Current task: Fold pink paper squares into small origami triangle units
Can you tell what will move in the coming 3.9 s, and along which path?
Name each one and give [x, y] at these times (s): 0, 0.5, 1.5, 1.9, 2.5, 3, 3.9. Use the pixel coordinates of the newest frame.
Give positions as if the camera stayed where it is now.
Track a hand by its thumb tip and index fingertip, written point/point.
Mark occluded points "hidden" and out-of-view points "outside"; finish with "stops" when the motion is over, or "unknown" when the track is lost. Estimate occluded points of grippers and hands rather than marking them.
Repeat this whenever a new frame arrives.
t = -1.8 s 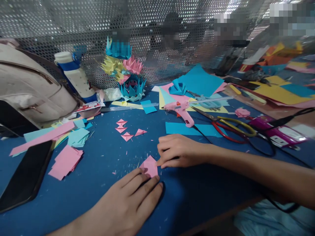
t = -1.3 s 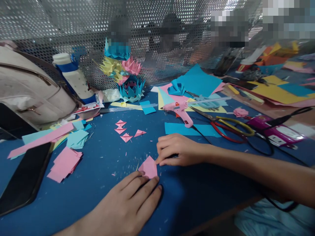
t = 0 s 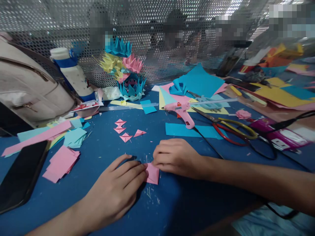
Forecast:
left hand: [138, 183]/[152, 173] [139, 183]/[151, 171] [134, 184]/[152, 173] [134, 183]/[149, 174] [134, 182]/[147, 176] [135, 183]/[149, 176] [141, 191]/[154, 176]
right hand: [153, 165]/[155, 165] [155, 162]/[154, 165] [158, 169]/[152, 166] [158, 166]/[158, 167] [154, 164]/[154, 164] [154, 166]/[153, 165] [159, 171]/[154, 169]

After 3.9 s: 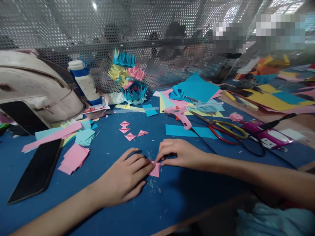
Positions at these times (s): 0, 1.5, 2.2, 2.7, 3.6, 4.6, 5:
left hand: [146, 180]/[156, 168] [155, 185]/[158, 166] [152, 178]/[157, 171] [148, 162]/[147, 162] [155, 158]/[154, 163] [148, 170]/[144, 168] [143, 162]/[146, 165]

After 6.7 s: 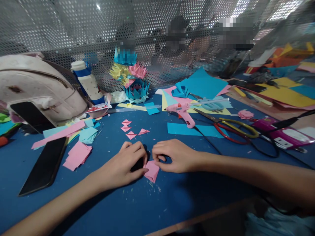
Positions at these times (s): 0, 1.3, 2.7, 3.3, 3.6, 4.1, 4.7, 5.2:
folded pink paper square: [152, 171] [150, 165] stops
left hand: [147, 168]/[145, 166] [143, 157]/[144, 157] [144, 155]/[145, 160] [142, 160]/[148, 160] [139, 160]/[146, 160] [132, 155]/[143, 158] [130, 158]/[143, 161] [143, 157]/[143, 157]
right hand: [159, 162]/[159, 164] [155, 158]/[153, 158] [156, 159]/[151, 160] [155, 157]/[150, 158] [156, 160]/[150, 158] [157, 162]/[148, 158] [157, 158]/[151, 158] [154, 158]/[150, 159]

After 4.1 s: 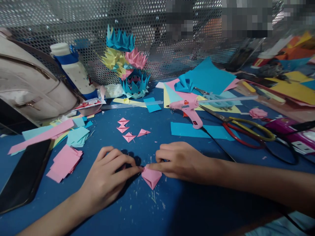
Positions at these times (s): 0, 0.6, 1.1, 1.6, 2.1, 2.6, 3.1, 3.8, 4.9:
left hand: [130, 168]/[143, 170] [128, 170]/[143, 172] [143, 167]/[143, 167] [148, 168]/[145, 171] [152, 181]/[152, 179] [141, 181]/[147, 180] [146, 174]/[143, 178] [147, 177]/[151, 171] [147, 183]/[150, 173]
right hand: [159, 171]/[149, 167] [160, 168]/[153, 167] [157, 169]/[152, 169] [158, 171]/[156, 168] [159, 175]/[153, 170] [157, 172]/[154, 168] [155, 170]/[154, 167] [154, 162]/[158, 163] [158, 169]/[156, 167]

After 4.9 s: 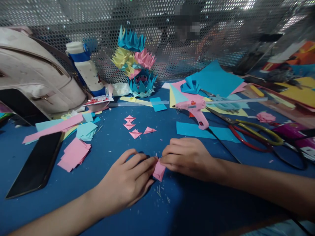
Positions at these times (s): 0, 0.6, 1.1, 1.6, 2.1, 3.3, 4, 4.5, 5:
left hand: [154, 177]/[157, 169] [152, 178]/[157, 169] [149, 176]/[158, 167] [150, 175]/[159, 166] [151, 177]/[159, 166] [156, 168]/[158, 168] [154, 158]/[155, 162] [157, 168]/[152, 169] [159, 169]/[163, 173]
right hand: [165, 165]/[162, 163] [166, 164]/[170, 165] [160, 162]/[163, 157] [161, 158]/[162, 160] [163, 165]/[164, 164] [161, 167]/[162, 167] [161, 166]/[163, 162] [162, 165]/[166, 164] [167, 169]/[165, 168]

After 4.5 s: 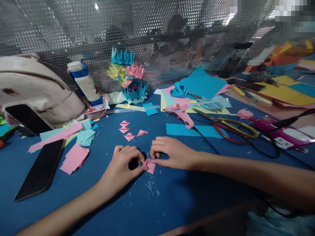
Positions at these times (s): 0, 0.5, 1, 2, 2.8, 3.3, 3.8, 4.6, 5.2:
left hand: [147, 165]/[143, 165] [146, 163]/[151, 167] [145, 167]/[152, 167] [137, 176]/[144, 174] [138, 177]/[148, 173] [138, 180]/[149, 173] [139, 176]/[151, 171] [137, 179]/[150, 173] [137, 179]/[149, 172]
right hand: [151, 161]/[155, 161] [155, 163]/[154, 164] [155, 162]/[156, 163] [152, 168]/[154, 163] [154, 166]/[156, 167] [152, 173]/[156, 166] [151, 172]/[158, 166] [151, 167]/[158, 166] [154, 166]/[155, 167]

